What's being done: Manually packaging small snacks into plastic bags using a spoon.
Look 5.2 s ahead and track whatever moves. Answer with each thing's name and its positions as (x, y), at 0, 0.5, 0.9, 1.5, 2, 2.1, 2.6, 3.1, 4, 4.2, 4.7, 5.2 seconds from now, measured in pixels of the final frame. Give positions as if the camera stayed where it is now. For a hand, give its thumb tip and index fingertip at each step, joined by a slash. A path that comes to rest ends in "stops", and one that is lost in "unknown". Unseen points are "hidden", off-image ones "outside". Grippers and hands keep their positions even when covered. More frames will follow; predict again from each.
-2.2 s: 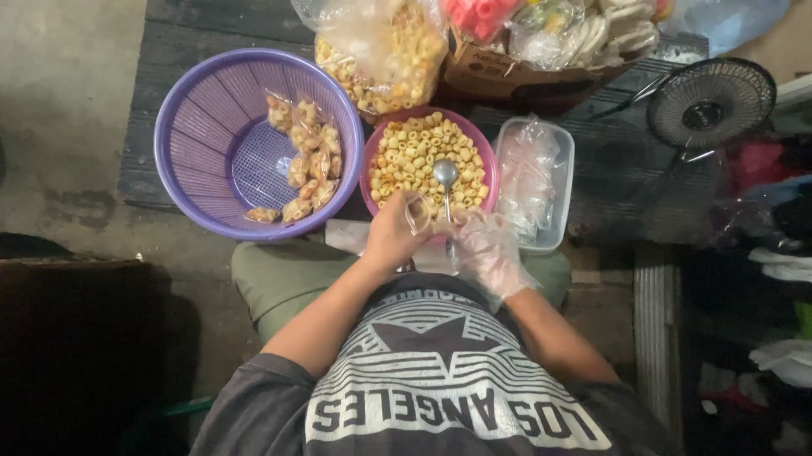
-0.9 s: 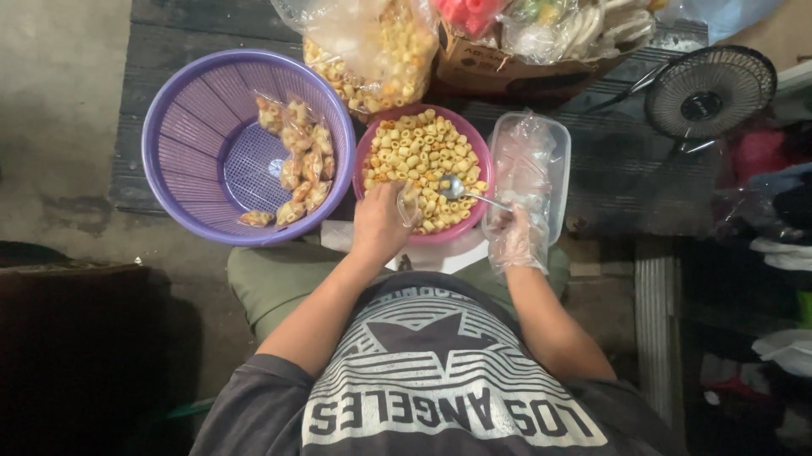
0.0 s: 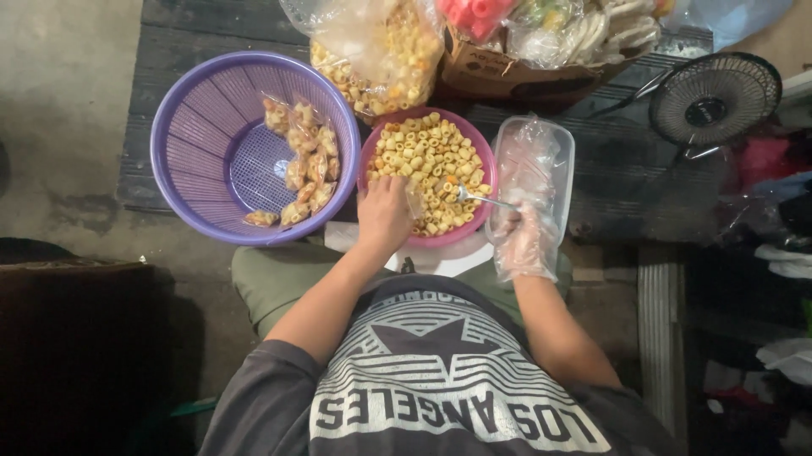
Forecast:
metal spoon: (482, 199) (479, 204) (473, 205) (485, 228) (476, 206) (468, 188) (415, 168) (464, 197) (456, 204) (465, 201) (485, 204) (473, 209)
small clear plastic bag: (414, 201) (431, 205) (430, 204) (388, 189) (391, 211) (386, 216) (380, 226) (376, 221) (373, 217) (385, 213) (414, 197) (429, 202)
left hand: (408, 206)/(405, 185) (421, 211)/(425, 193) (428, 213)/(425, 189) (410, 194)/(387, 172) (413, 218)/(392, 197) (412, 225)/(389, 201) (403, 233)/(382, 210) (398, 225)/(380, 204) (396, 217)/(377, 200) (405, 219)/(386, 196) (414, 195)/(405, 183) (418, 208)/(425, 186)
right hand: (517, 201)/(516, 205) (496, 192)/(505, 192) (512, 194)/(509, 202) (520, 209)/(508, 230) (484, 222)/(489, 221) (470, 208)/(472, 205) (421, 206)/(424, 205) (462, 228)/(481, 220) (494, 208)/(492, 210) (494, 209)/(501, 210) (535, 208)/(518, 208) (484, 207)/(495, 202)

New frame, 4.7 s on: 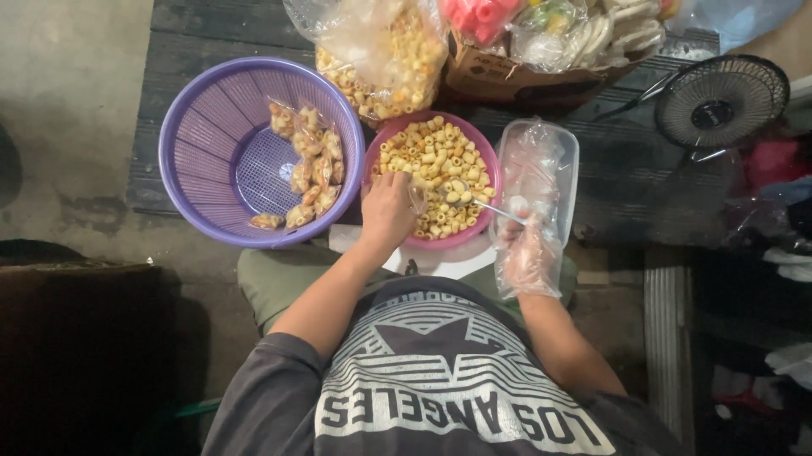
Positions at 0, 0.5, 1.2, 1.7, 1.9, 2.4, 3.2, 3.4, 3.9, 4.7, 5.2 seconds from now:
metal spoon: (487, 206) (475, 211) (497, 204) (481, 209) (480, 209) (483, 207) (483, 204) (467, 209) (500, 218) (482, 212) (492, 201)
small clear plastic bag: (416, 199) (431, 205) (408, 197) (402, 196) (404, 195) (408, 196) (433, 203) (438, 213) (411, 189) (409, 188) (420, 190)
left hand: (417, 197)/(408, 185) (420, 211)/(428, 188) (434, 214)/(407, 171) (421, 206)/(398, 173) (424, 205)/(402, 172) (421, 205)/(405, 173) (419, 212)/(432, 187) (431, 225)/(440, 192) (436, 205)/(415, 166) (420, 195)/(404, 165) (413, 202)/(416, 173)
right hand: (538, 211)/(521, 210) (487, 209)/(498, 204) (528, 218)/(530, 220) (507, 212)/(502, 212) (507, 210)/(500, 206) (516, 212)/(507, 208) (514, 186)/(506, 194) (512, 186)/(510, 194) (534, 206)/(524, 218) (513, 210)/(503, 205) (545, 193)/(530, 200)

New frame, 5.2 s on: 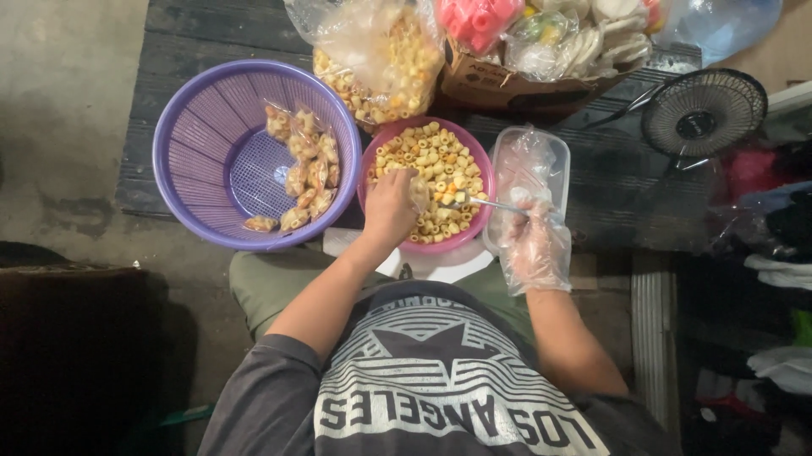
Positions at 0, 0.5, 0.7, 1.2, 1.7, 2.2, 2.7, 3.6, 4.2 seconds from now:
metal spoon: (488, 204) (471, 202) (465, 198) (496, 194) (441, 207) (430, 200) stops
small clear plastic bag: (417, 193) (432, 209) (435, 210) (428, 201) (415, 197) (429, 206) (435, 226) (437, 234) (446, 240)
left hand: (411, 204)/(414, 176) (436, 213)/(434, 184) (441, 215)/(437, 187) (437, 208)/(431, 177) (415, 199)/(421, 161) (440, 232)/(441, 196) (447, 248)/(446, 218) (446, 237)/(444, 218) (446, 234)/(448, 226)
right hand: (540, 197)/(525, 204) (496, 186)/(496, 187) (485, 185)/(486, 185) (494, 190)/(496, 193) (457, 252)/(468, 255) (455, 245)/(456, 242) (456, 229)/(456, 208) (454, 236)/(449, 238) (458, 224)/(459, 214)

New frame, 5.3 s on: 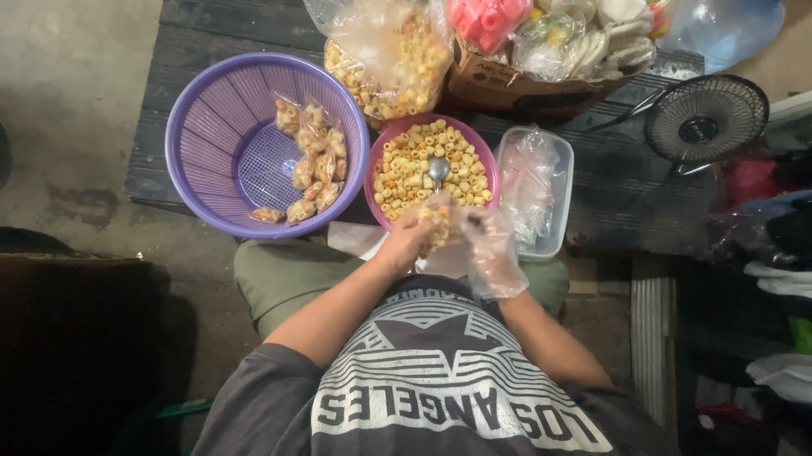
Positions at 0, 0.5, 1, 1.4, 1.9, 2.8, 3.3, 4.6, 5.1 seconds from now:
metal spoon: (438, 189) (440, 198) (480, 203) (481, 203) (476, 210) (442, 195) (445, 184) stops
small clear plastic bag: (435, 224) (421, 215) (408, 208) (412, 208) (423, 207) (424, 198) (449, 233) (304, 159) (302, 161)
left hand: (440, 219)/(447, 207) (438, 234)/(426, 183) (429, 222)/(412, 185) (429, 218)/(412, 185) (439, 213)/(423, 179) (423, 182)/(422, 180) (460, 226)/(457, 216) (297, 136)/(286, 137) (285, 137)/(273, 139)
right hand: (449, 221)/(452, 207) (463, 222)/(469, 217) (508, 208)/(518, 202) (530, 208)/(525, 209) (552, 238)/(572, 239) (438, 257)/(447, 234) (458, 224)/(460, 220) (488, 215)/(482, 223) (519, 211)/(517, 218)

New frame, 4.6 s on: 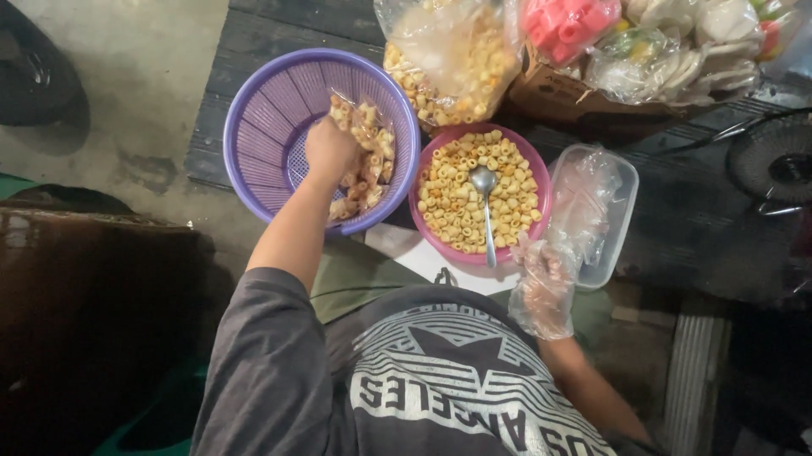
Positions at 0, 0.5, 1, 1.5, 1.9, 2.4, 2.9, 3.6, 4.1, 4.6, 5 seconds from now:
small clear plastic bag: (349, 158) (347, 160) (339, 141) stops
small clear plastic bag: hidden hidden hidden hidden (606, 242) (507, 237) (502, 238) (495, 256) (490, 258) (483, 254) (477, 237)
left hand: (345, 135)/(334, 135) (333, 136)/(321, 136) (419, 169)/(413, 139) (462, 232)/(464, 201) (469, 238)/(472, 211) (524, 283)/(503, 196) (524, 266)/(515, 206) (486, 280)/(503, 246) (484, 281)/(507, 243) (477, 275)/(495, 238) (477, 255)/(471, 220)
right hand: (530, 245)/(522, 252) (565, 242)/(561, 249) (595, 226)/(611, 220) (560, 239)/(561, 234) (616, 232)/(608, 239) (540, 229)/(532, 236) (526, 228)/(531, 225) (499, 274)/(482, 265) (491, 283)/(475, 273) (497, 278)/(485, 266) (505, 265)/(500, 254)

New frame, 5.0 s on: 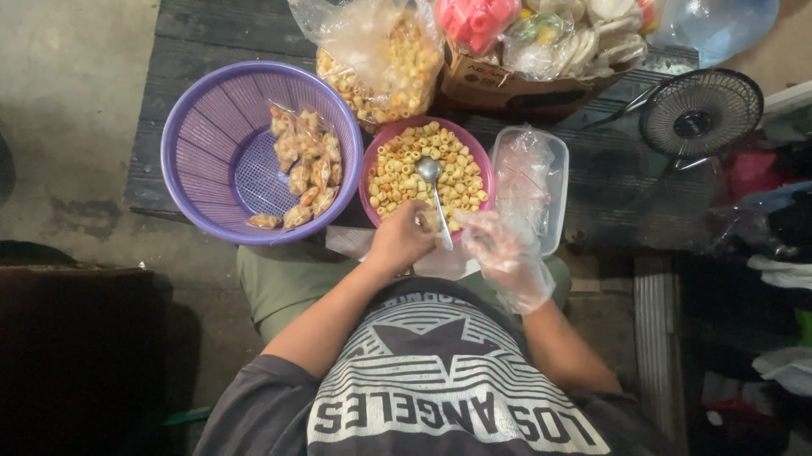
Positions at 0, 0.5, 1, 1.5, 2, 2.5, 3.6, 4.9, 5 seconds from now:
metal spoon: (436, 199) (436, 199) (434, 185) (488, 191) (508, 215) (477, 219) (470, 212) (471, 223) (470, 223)
small clear plastic bag: (434, 222) (405, 210) (404, 211) (403, 212) (406, 213) (409, 215) (429, 215) (397, 203) (399, 202)
left hand: (437, 241)/(427, 209) (426, 227)/(407, 195) (423, 224)/(405, 195) (422, 223)/(405, 195) (419, 224)/(403, 189) (420, 228)/(405, 195) (427, 229)/(427, 195) (419, 210)/(396, 182) (420, 211)/(398, 184)
right hand: (463, 242)/(456, 232) (453, 248)/(450, 235) (463, 202)/(462, 199) (512, 219)/(510, 223) (514, 215)/(515, 225) (493, 212)/(489, 214) (493, 210)/(493, 216) (498, 213)/(480, 222) (501, 214)/(483, 221)

